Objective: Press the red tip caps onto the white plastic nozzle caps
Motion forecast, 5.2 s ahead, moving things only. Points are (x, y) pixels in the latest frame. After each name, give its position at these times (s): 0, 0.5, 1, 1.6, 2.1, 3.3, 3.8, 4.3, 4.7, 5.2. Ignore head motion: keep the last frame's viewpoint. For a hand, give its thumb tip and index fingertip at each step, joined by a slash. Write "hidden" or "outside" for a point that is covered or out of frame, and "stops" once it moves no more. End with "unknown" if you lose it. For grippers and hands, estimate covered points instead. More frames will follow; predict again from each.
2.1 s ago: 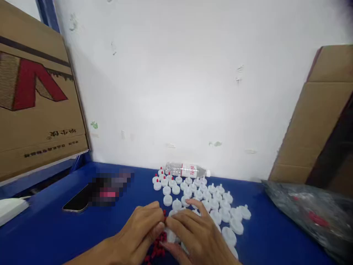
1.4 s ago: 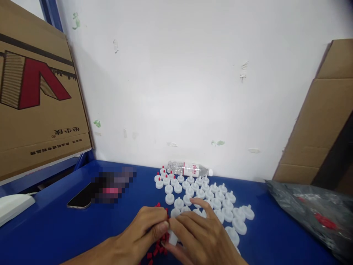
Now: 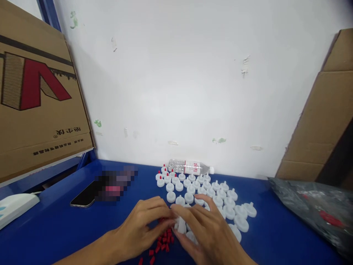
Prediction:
white plastic nozzle cap: (180, 225) (163, 186) (162, 191) stops
white plastic nozzle cap: (161, 183) (161, 183) (161, 183) (158, 186) (166, 190) (202, 200) (192, 206) (176, 207) (155, 190) (158, 188)
small red tip cap: (161, 177) (161, 177) (161, 177) (155, 180) (157, 189) hidden hidden hidden hidden hidden
left hand: (173, 219)/(178, 220) (158, 184)/(162, 186) (158, 184)/(160, 183) (157, 184)/(159, 181) (166, 189)/(158, 192) (161, 191)/(150, 206) (162, 203)/(164, 207) (169, 201)/(170, 204) (154, 185)/(158, 182) (159, 176)/(163, 176)
right hand: (182, 222)/(173, 206) (187, 214)/(178, 196) (193, 213)/(180, 202) (193, 216)/(181, 214) (187, 215)/(178, 202) (197, 203)/(195, 194) (191, 210)/(188, 198) (181, 229)/(180, 211) (186, 225)/(178, 223) (184, 226)/(174, 225)

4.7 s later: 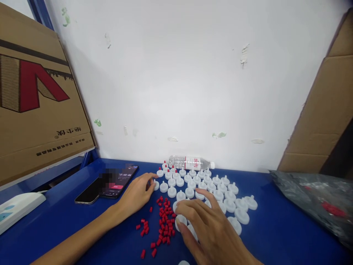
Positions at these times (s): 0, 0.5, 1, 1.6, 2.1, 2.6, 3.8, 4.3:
white plastic nozzle cap: (176, 175) (176, 175) (176, 174) (205, 193) (209, 192) (201, 193) hidden hidden
small red tip cap: (176, 171) (176, 171) (184, 175) (198, 183) (180, 192) (166, 199) hidden hidden
left hand: (154, 181)/(158, 178) (159, 172)/(163, 172) (176, 170)/(176, 169) (209, 191)/(204, 191) (204, 175)/(182, 179) (166, 205)/(167, 197) (151, 188)/(153, 188) (158, 167)/(158, 167)
right hand: (184, 219)/(177, 216) (183, 219)/(172, 219) (201, 205)/(187, 204) (196, 194)/(195, 187) (203, 189)/(203, 185) (200, 194)/(195, 188) (202, 196)/(192, 178) (201, 197)/(189, 183)

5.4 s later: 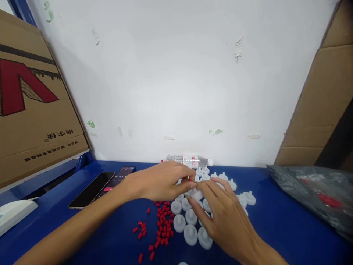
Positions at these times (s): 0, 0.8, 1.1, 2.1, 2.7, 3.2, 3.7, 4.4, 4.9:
white plastic nozzle cap: (196, 194) (195, 195) (195, 194) (157, 175) stops
white plastic nozzle cap: (165, 175) (165, 175) (165, 175) (165, 175) (191, 181) (203, 197) (205, 190) (198, 196) (169, 163)
small red tip cap: (190, 181) (163, 202) hidden hidden hidden hidden hidden hidden hidden
small red tip cap: (165, 170) (165, 170) (165, 170) (165, 170) (186, 170) (175, 173) (165, 176) hidden hidden
left hand: (197, 186)/(183, 191) (159, 206)/(163, 206) (188, 194)/(188, 195) (165, 167)/(162, 168) (193, 172)/(187, 176) (208, 189)/(185, 191) (168, 183)/(161, 180) (190, 182)/(185, 188) (168, 163)/(164, 166)
right hand: (193, 198)/(191, 193) (195, 199)/(189, 190) (195, 198)/(192, 184) (200, 196)/(188, 183) (192, 197)/(194, 175) (197, 198)/(199, 201) (201, 193)/(202, 189) (193, 199)/(195, 195) (197, 194)/(192, 182)

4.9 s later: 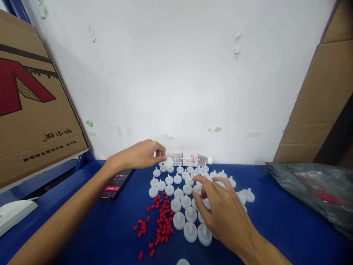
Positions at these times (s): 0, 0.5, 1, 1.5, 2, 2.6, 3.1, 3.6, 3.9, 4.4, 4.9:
white plastic nozzle cap: (168, 162) (163, 174) stops
white plastic nozzle cap: (170, 169) (170, 169) (170, 169) (170, 166) (201, 186) (200, 192) (202, 189) (199, 189) (199, 191) (173, 164) (171, 172)
small red tip cap: hidden hidden hidden hidden (195, 175) (177, 180) (166, 183) hidden hidden hidden hidden
left hand: (167, 161)/(164, 165) (159, 171)/(161, 172) (172, 165)/(171, 165) (169, 163)/(170, 165) (199, 180)/(196, 180) (205, 183)/(184, 193) (165, 186)/(163, 187) (168, 190)/(170, 190) (197, 191)/(195, 190) (172, 161)/(171, 163) (166, 160)/(164, 162)
right hand: (196, 192)/(192, 180) (198, 193)/(190, 184) (198, 193)/(189, 188) (199, 191)/(191, 185) (197, 189)/(196, 179) (194, 193)/(194, 195) (197, 188)/(195, 181) (195, 191)/(193, 185) (194, 192)/(193, 188) (201, 185)/(197, 173) (200, 188)/(194, 185)

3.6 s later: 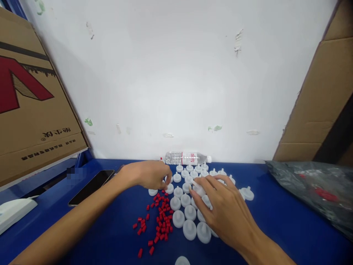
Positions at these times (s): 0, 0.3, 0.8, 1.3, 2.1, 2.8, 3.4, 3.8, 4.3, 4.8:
white plastic nozzle cap: (198, 187) (198, 190) (173, 162) (170, 170) stops
white plastic nozzle cap: hidden hidden hidden (162, 166) (199, 188) (199, 187) (198, 193) (167, 161) (159, 166) hidden
left hand: (167, 188)/(169, 189) (195, 189)/(194, 188) (171, 160)/(170, 161) (165, 159)/(163, 161) (202, 181)/(198, 183) (170, 193)/(164, 195) (196, 188)/(191, 191) (164, 159)/(163, 162) (154, 162)/(158, 163) (162, 159)/(161, 158)
right hand: (194, 190)/(192, 183) (193, 190)/(192, 187) (200, 183)/(196, 171) (199, 186)/(193, 183) (194, 190)/(193, 184) (196, 189)/(193, 180) (194, 192)/(190, 190) (197, 188)/(192, 173) (198, 189)/(189, 178) (198, 189)/(189, 184)

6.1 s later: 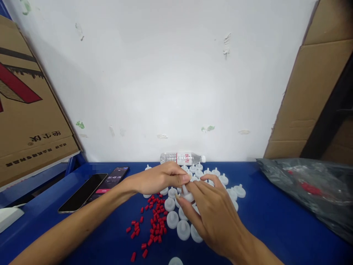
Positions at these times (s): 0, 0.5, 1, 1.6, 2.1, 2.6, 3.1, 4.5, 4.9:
white plastic nozzle cap: (189, 195) (193, 193) (189, 195) (155, 164) (156, 169) stops
small red tip cap: (165, 182) (155, 189) hidden hidden hidden hidden hidden hidden hidden
left hand: (197, 176)/(173, 186) (157, 192)/(154, 194) (183, 187)/(185, 188) (152, 157)/(154, 162) (153, 162)/(157, 162) (153, 164)/(148, 170) (152, 163)/(149, 165) (145, 180)/(142, 178) (144, 179)/(142, 177)
right hand: (182, 194)/(183, 198) (188, 191)/(187, 191) (184, 195)/(184, 194) (194, 183)/(190, 179) (195, 183)/(191, 184) (195, 184)/(193, 188) (194, 183)/(193, 190) (194, 185)/(193, 194) (193, 186)/(193, 195)

